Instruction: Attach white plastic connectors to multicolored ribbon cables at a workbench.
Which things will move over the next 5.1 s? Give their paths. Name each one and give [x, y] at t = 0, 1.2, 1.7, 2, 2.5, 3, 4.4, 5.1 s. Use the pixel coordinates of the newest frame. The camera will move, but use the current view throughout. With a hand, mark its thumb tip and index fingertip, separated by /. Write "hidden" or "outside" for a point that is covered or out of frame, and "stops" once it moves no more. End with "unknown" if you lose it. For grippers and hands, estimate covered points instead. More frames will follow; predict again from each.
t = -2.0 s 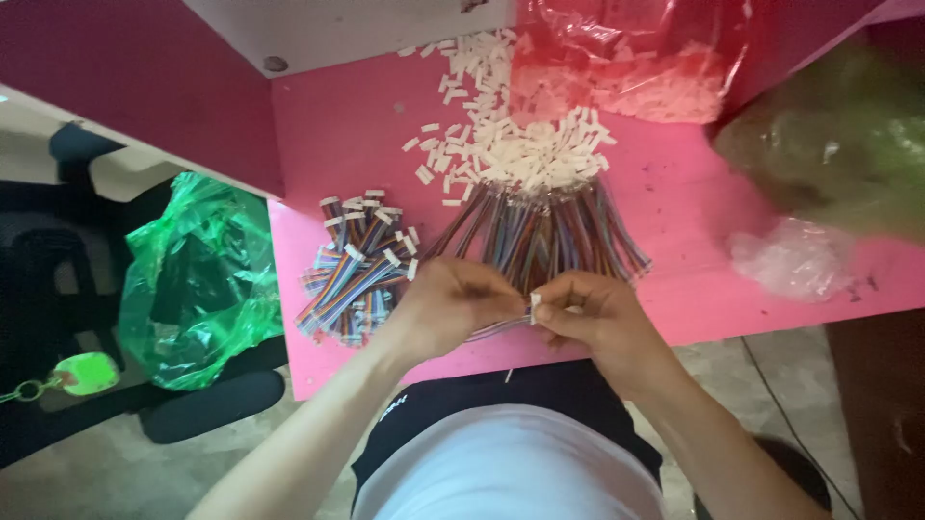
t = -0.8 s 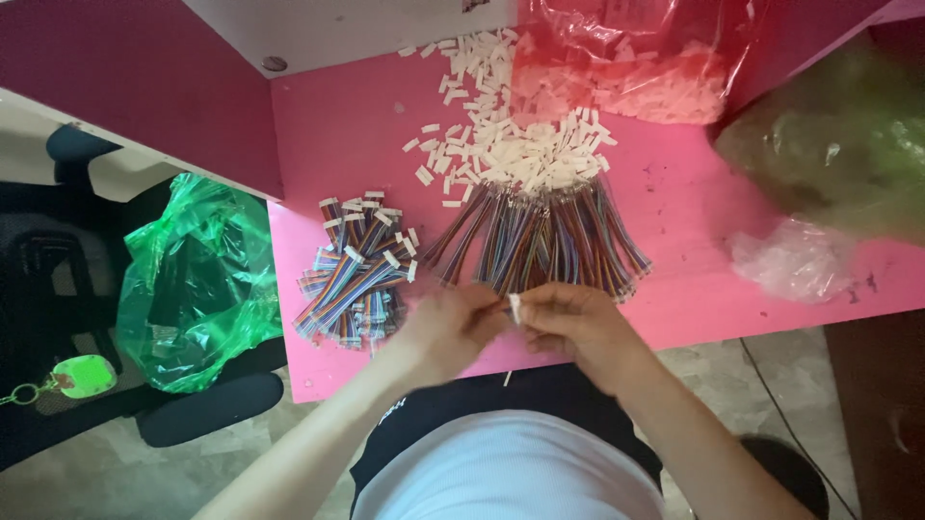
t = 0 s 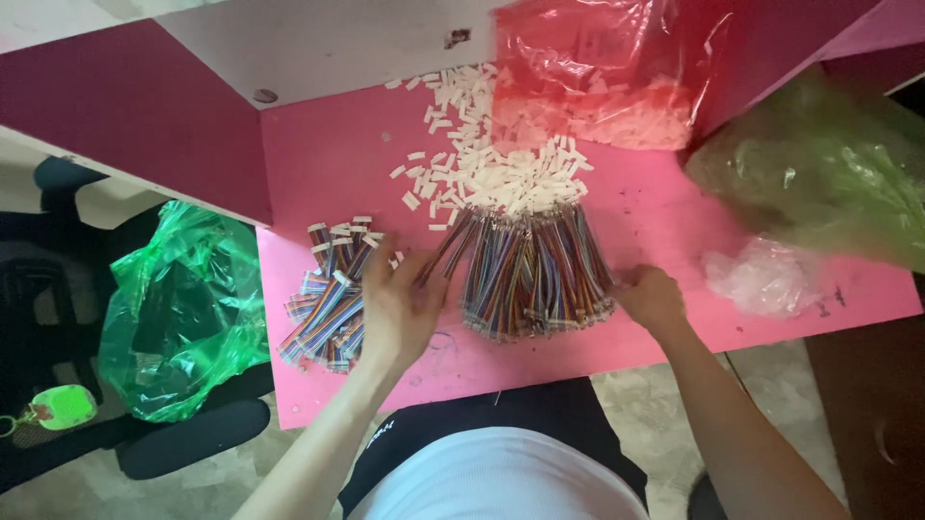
multicolored ribbon cable: [445, 253] [487, 273] [494, 359] [488, 363] [487, 367] [487, 368] [480, 358] [483, 367]
left hand: [440, 278]/[429, 252] [495, 285]/[509, 285] [526, 316]/[533, 317] [525, 318]/[529, 329] [523, 318]/[531, 325] [522, 319]/[531, 323] [509, 307]/[522, 312] [518, 315]/[531, 321]
right hand: [613, 290]/[626, 284] [510, 353]/[521, 363] [546, 277]/[524, 299] [552, 275]/[565, 319] [538, 277]/[546, 301] [537, 275]/[542, 314] [556, 276]/[534, 312] [533, 281]/[513, 299]

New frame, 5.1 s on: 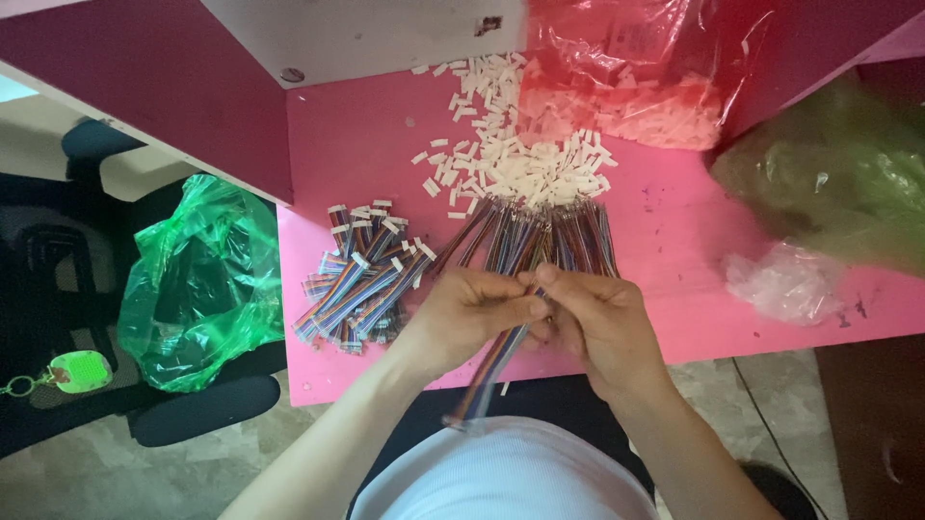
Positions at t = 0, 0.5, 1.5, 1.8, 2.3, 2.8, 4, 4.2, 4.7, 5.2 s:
multicolored ribbon cable: [497, 354] [481, 350] [464, 358] [462, 356] [460, 356] [453, 355] [457, 355] [455, 356] [453, 357] [458, 362]
left hand: [536, 304]/[548, 311] [528, 296]/[538, 304] [520, 342]/[520, 359] [522, 340]/[524, 354] [523, 339]/[523, 353] [520, 340]/[522, 354] [523, 341]/[524, 355] [524, 342]/[520, 354] [519, 341]/[518, 355] [526, 348]/[529, 358]
right hand: [553, 271]/[531, 288] [558, 277]/[536, 302] [565, 330]/[541, 317] [563, 321]/[539, 318] [563, 317]/[538, 316] [557, 326]/[541, 319] [557, 327]/[539, 321] [561, 321]/[543, 317] [551, 334]/[534, 324] [555, 332]/[536, 324]

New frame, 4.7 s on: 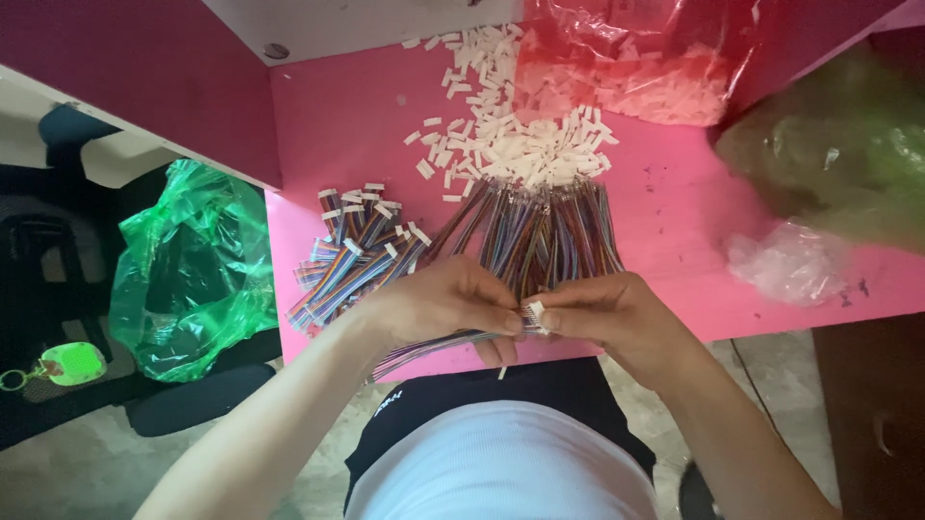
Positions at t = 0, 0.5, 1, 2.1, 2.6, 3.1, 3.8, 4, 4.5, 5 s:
multicolored ribbon cable: [449, 342] [455, 348] [456, 351] [475, 336] [476, 351] [468, 342] [455, 343] [450, 344] [447, 344] [454, 339]
white plastic connector: [538, 315] [541, 319] [546, 319] [557, 300] [551, 302] [543, 295] [546, 316] [543, 312] [532, 309] [532, 315]
left hand: [516, 326]/[516, 340] [524, 333]/[527, 343] [527, 329]/[530, 346] [524, 288]/[532, 301] [532, 302]/[545, 306] [530, 308]/[541, 318] [523, 329]/[529, 342] [522, 326]/[519, 341] stops
right hand: [550, 319]/[532, 308] [554, 316]/[535, 308] [559, 314]/[536, 309] [562, 286]/[545, 278] [549, 277]/[533, 277] [557, 303]/[533, 264] [565, 314]/[540, 300] [561, 310]/[536, 296] [543, 312]/[531, 296] [541, 318]/[531, 308]

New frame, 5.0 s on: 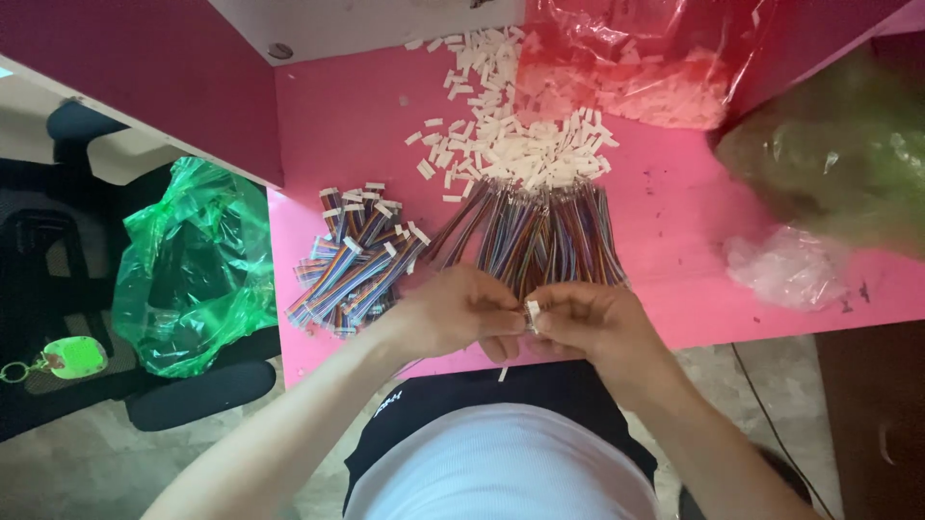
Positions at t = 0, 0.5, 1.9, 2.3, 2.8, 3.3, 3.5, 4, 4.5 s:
multicolored ribbon cable: [455, 338] [462, 332] [426, 298] [337, 251] hidden hidden hidden hidden hidden
white plastic connector: [533, 315] [534, 307] [495, 277] hidden hidden hidden hidden hidden hidden
multicolored ribbon cable: hidden hidden hidden hidden hidden [451, 211] [450, 216] [505, 197] [497, 200]
handful of white connectors: hidden hidden hidden hidden hidden [558, 121] [581, 127] [546, 276] [549, 289]
red plastic bag of connectors: [630, 61] [630, 61] [630, 61] [630, 61] outside [624, 3] [629, 17] stops
left hand: [520, 322]/[516, 336] [514, 320]/[509, 337] [480, 283]/[482, 297] [370, 232]/[362, 217] [386, 252]/[377, 232] [442, 259]/[428, 235] [439, 248]/[434, 250] [492, 262]/[493, 251] [500, 262]/[523, 254]
right hand: [542, 318]/[532, 307] [541, 315]/[533, 303] [513, 279]/[500, 271] [556, 131]/[580, 103] [504, 140]/[515, 108] [550, 86]/[545, 83] [584, 96]/[570, 89] [506, 262]/[503, 283] [505, 273]/[502, 290]

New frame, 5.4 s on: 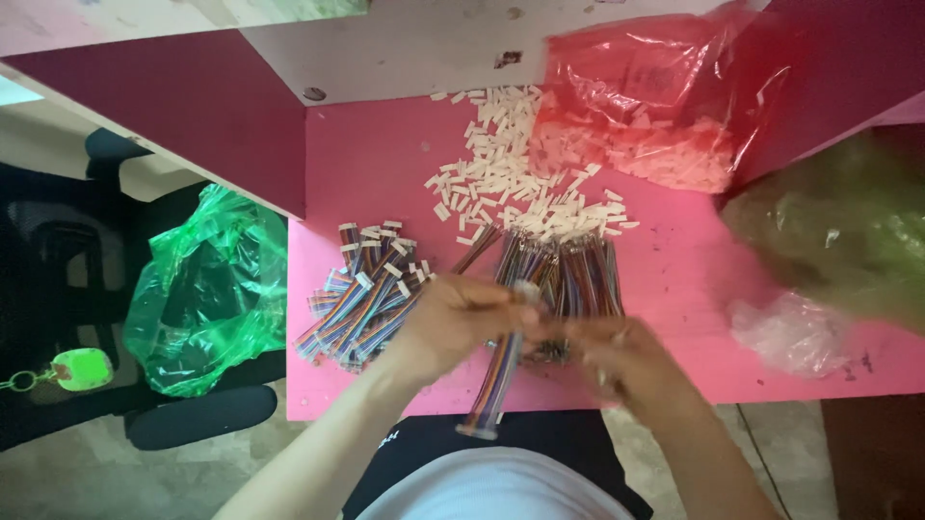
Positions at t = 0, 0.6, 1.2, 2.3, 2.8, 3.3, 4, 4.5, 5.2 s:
multicolored ribbon cable: [502, 364] [499, 383] [490, 387] [454, 386] [455, 381] [452, 376] [451, 378] [468, 349] [389, 317]
white plastic connector: hidden hidden [550, 345] [540, 355] [544, 357] [541, 351] [528, 343] [529, 338] hidden
handful of white connectors: [607, 361] [584, 351] [578, 358] [589, 369] [593, 370] [595, 351] [580, 342] [579, 334] [574, 349]
left hand: [527, 310]/[538, 310] [542, 342]/[550, 346] [536, 359]/[545, 365] [516, 368]/[517, 383] [519, 367]/[520, 381] [521, 363]/[519, 374] [523, 363]/[519, 375] [521, 350]/[511, 371] [436, 295]/[439, 309]
right hand: [557, 346]/[537, 352] [542, 314]/[528, 309] [564, 319]/[528, 305] [552, 348]/[535, 345] [559, 352]/[542, 344] [556, 349]/[540, 340] [535, 356]/[528, 346] [535, 348]/[526, 337] [547, 317]/[541, 317]

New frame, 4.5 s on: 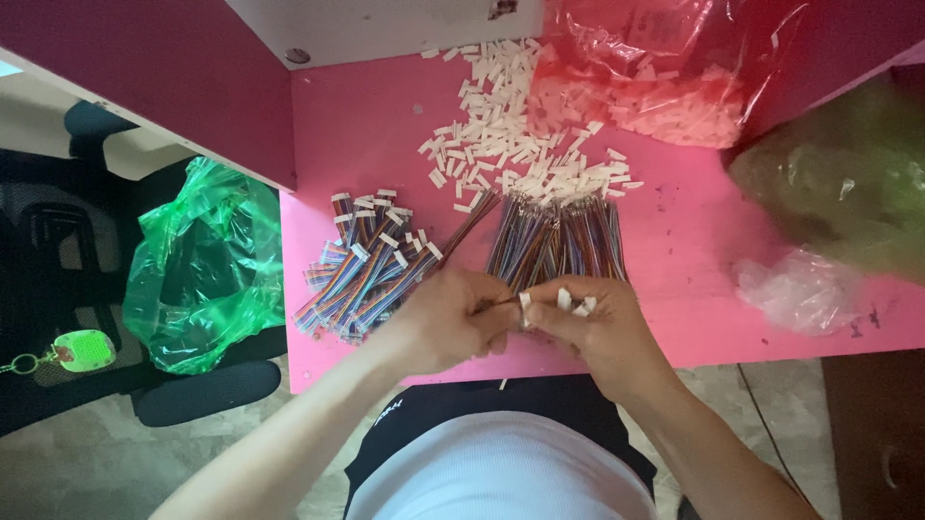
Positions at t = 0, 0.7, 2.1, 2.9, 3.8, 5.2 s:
multicolored ribbon cable: [462, 321] [383, 291] hidden hidden hidden hidden
handful of white connectors: [577, 303] [572, 319] [560, 353] [566, 320] [588, 338] [564, 311]
multicolored ribbon cable: [464, 231] [464, 231] [531, 234] [515, 227] [493, 289] [480, 339]
left hand: [516, 321]/[506, 342] [430, 267]/[434, 282] [511, 274]/[526, 278] [532, 294]/[542, 289] [499, 240]/[511, 240] [526, 285]/[539, 297]
right hand: [531, 318]/[522, 308] [544, 287]/[538, 287] [532, 296]/[533, 313] [527, 317]/[517, 309] [537, 345]/[521, 345] [558, 253]/[543, 284]

